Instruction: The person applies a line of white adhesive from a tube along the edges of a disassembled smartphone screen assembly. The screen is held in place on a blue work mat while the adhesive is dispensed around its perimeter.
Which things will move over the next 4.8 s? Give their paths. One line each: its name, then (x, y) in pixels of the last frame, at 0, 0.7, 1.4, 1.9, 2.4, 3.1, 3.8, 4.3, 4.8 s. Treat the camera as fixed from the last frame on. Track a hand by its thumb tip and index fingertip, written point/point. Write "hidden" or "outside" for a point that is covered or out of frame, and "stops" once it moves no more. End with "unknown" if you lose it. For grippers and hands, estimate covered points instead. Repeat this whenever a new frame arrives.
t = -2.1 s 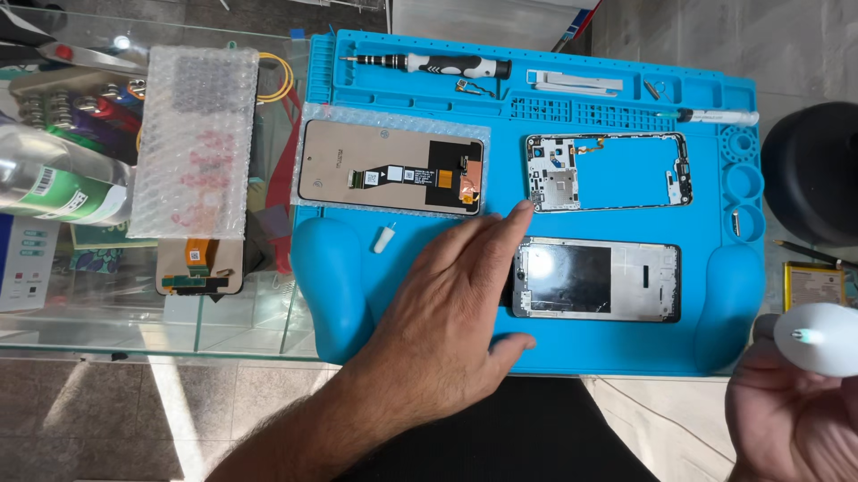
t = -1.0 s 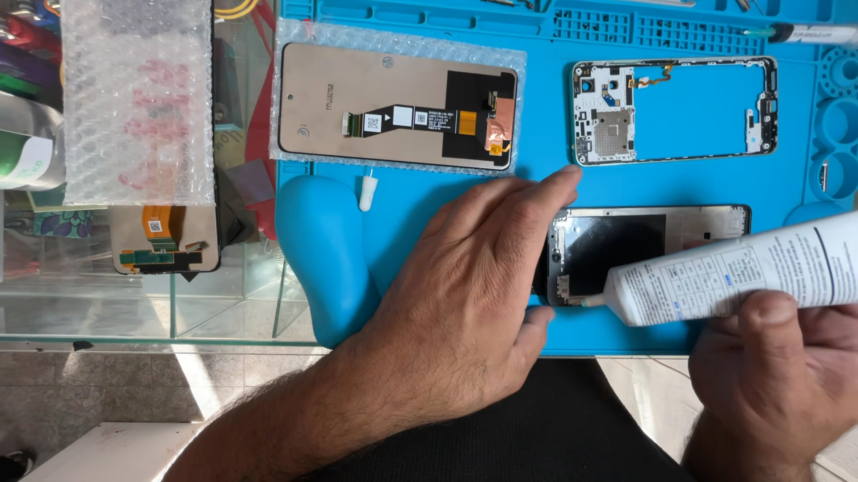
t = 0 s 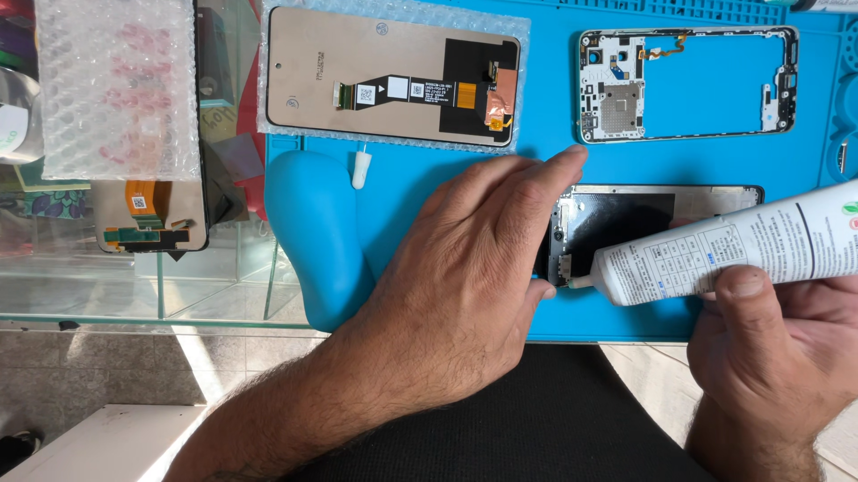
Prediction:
left hand: (553, 300)/(577, 161) (546, 281)/(590, 158) (536, 270)/(588, 152) (529, 264)/(587, 154) (540, 259)/(588, 158) (545, 261)/(587, 157) (543, 263)/(585, 159) stops
right hand: (743, 266)/(736, 251) (765, 264)/(744, 243) (736, 277)/(758, 227) (731, 273)/(729, 242) (730, 272)/(740, 228) (726, 270)/(744, 228) (734, 269)/(732, 240) (735, 260)/(714, 246) (733, 260)/(720, 238)

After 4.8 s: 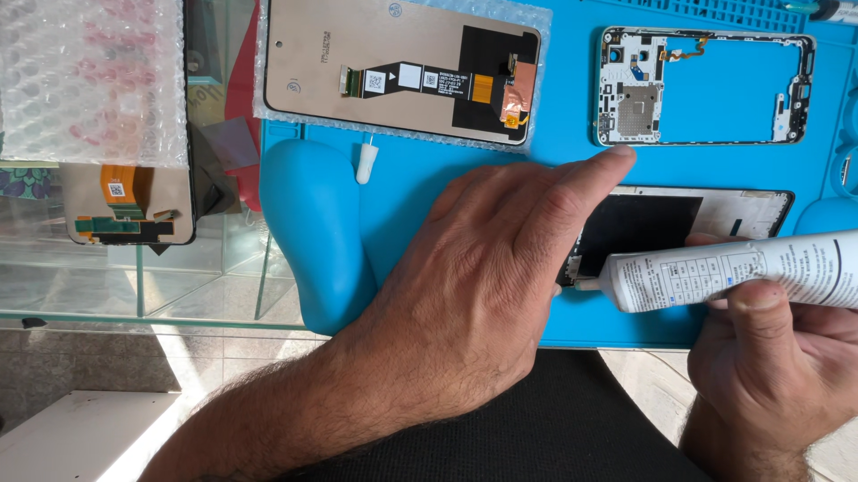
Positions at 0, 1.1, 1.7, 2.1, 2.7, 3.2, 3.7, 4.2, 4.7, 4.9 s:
white adhesive tube: (753, 272) (750, 271) (755, 273) (761, 273) (759, 271) (767, 273) (773, 274) (780, 274) stops
right hand: (748, 272)/(731, 247) (752, 265)/(724, 250) (758, 270)/(726, 253) (753, 276)/(742, 260) (767, 271)/(732, 266) (770, 265)/(744, 267) (774, 272)/(764, 267) (781, 268)/(768, 258) (793, 278)/(768, 279) (796, 280)/(776, 277)

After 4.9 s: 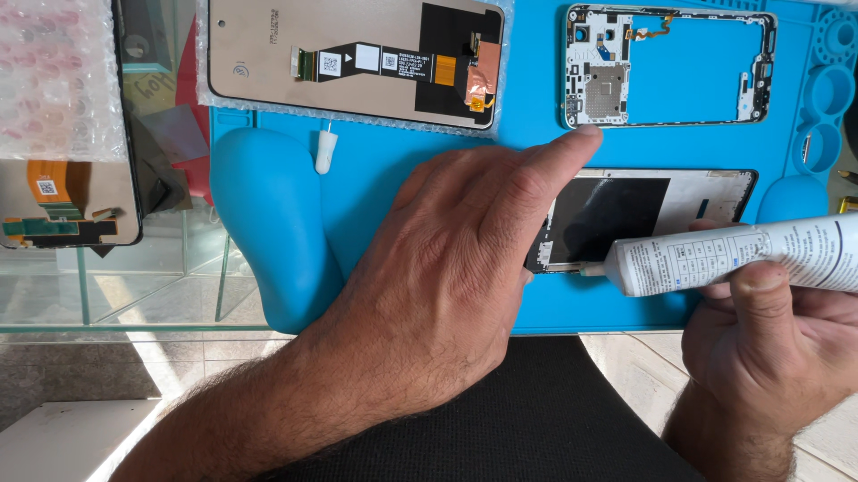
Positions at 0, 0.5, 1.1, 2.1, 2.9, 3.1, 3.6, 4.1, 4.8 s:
white adhesive tube: (755, 256) (756, 255) (765, 256) (769, 257) (778, 258) (782, 258) (786, 262) (789, 264) (795, 265)
left hand: (520, 264)/(586, 145) (526, 269)/(586, 144) (519, 274)/(585, 141) (523, 268)/(581, 142) (530, 280)/(584, 142) (533, 277)/(587, 143) (537, 256)/(597, 152) (550, 248)/(604, 158) (551, 248)/(604, 158)
right hand: (764, 259)/(745, 257) (761, 257)/(745, 253) (770, 254)/(745, 251) (780, 261)/(747, 267) (786, 263)/(773, 237) (792, 262)/(755, 271) (797, 269)/(764, 268) (799, 267)/(773, 273) (804, 269)/(778, 262)

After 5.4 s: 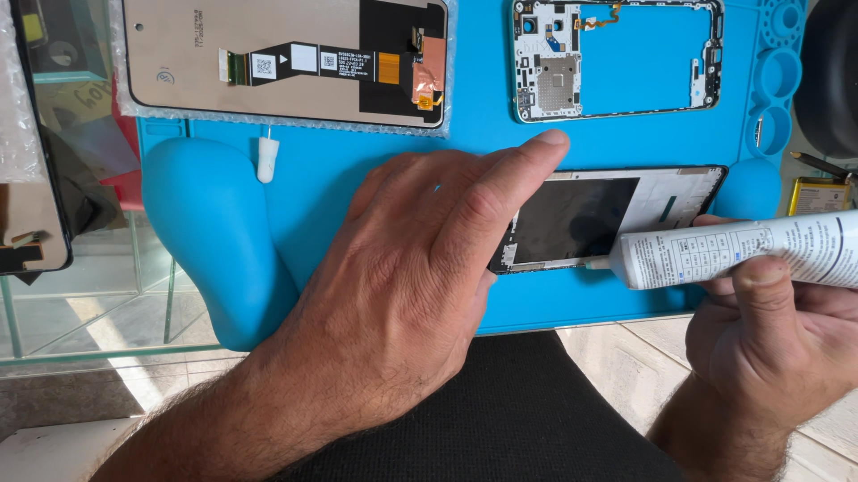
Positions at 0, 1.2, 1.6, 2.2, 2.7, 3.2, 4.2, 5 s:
white adhesive tube: (757, 250) (766, 254) (770, 254) (775, 254) (782, 254) (789, 254) (801, 257) (810, 257)
left hand: (488, 250)/(549, 157) (494, 255)/(552, 161) (485, 260)/(551, 159) (486, 258)/(548, 159) (486, 271)/(546, 160) stops
right hand: (762, 255)/(748, 240) (774, 257)/(748, 259) (781, 258)/(762, 248) (789, 257)/(772, 253) (793, 259)/(775, 245) (804, 257)/(785, 253) (817, 260)/(803, 241) (829, 262)/(807, 239)

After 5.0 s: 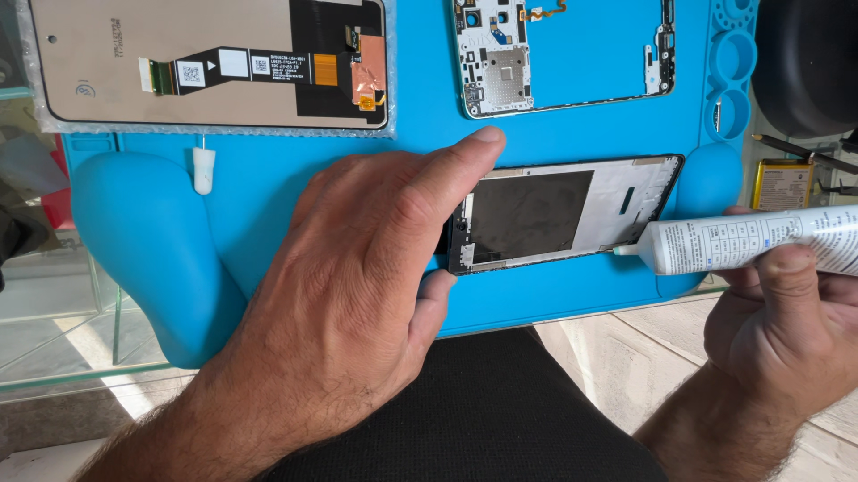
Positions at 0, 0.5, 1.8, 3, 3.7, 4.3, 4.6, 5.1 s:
white adhesive tube: (778, 240) (784, 241) (792, 240) (807, 242) (839, 248) outside outside outside
left hand: (444, 278)/(482, 150) (447, 280)/(481, 153) (449, 283)/(482, 152) (452, 285)/(481, 153) (453, 288)/(476, 151) (476, 345)/(474, 141) (663, 362)/(673, 218) outside
right hand: (794, 245)/(775, 222) (800, 245)/(767, 225) (803, 243)/(792, 219) (828, 244)/(817, 230) outside outside outside unknown

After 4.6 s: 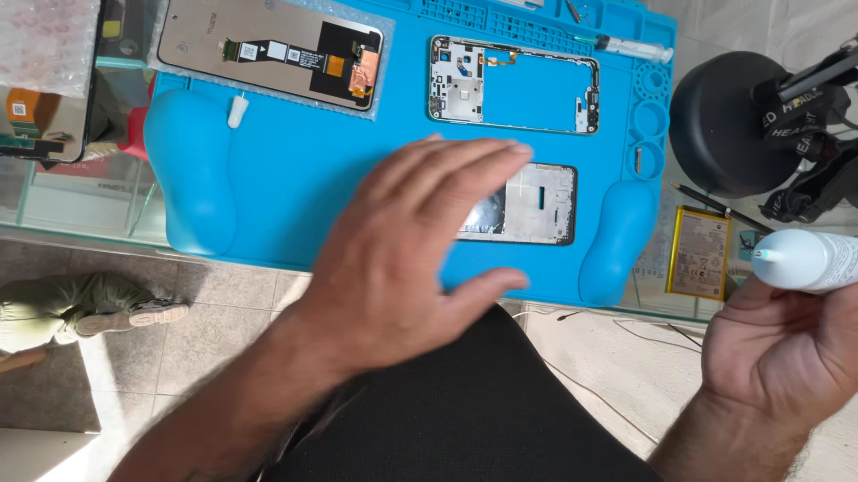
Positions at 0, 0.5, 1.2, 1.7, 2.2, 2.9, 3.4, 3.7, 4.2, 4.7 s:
white adhesive tube: (811, 261) (820, 275) (830, 292) (765, 271) (711, 254) (634, 174) (599, 146) (589, 150) (584, 152) (575, 147)
left hand: (530, 290)/(519, 154) (557, 432)/(521, 355) (214, 435)/(137, 417) (101, 346)/(148, 330) (339, 320)/(302, 214) (410, 236)/(390, 141) (417, 231)/(385, 150) stops

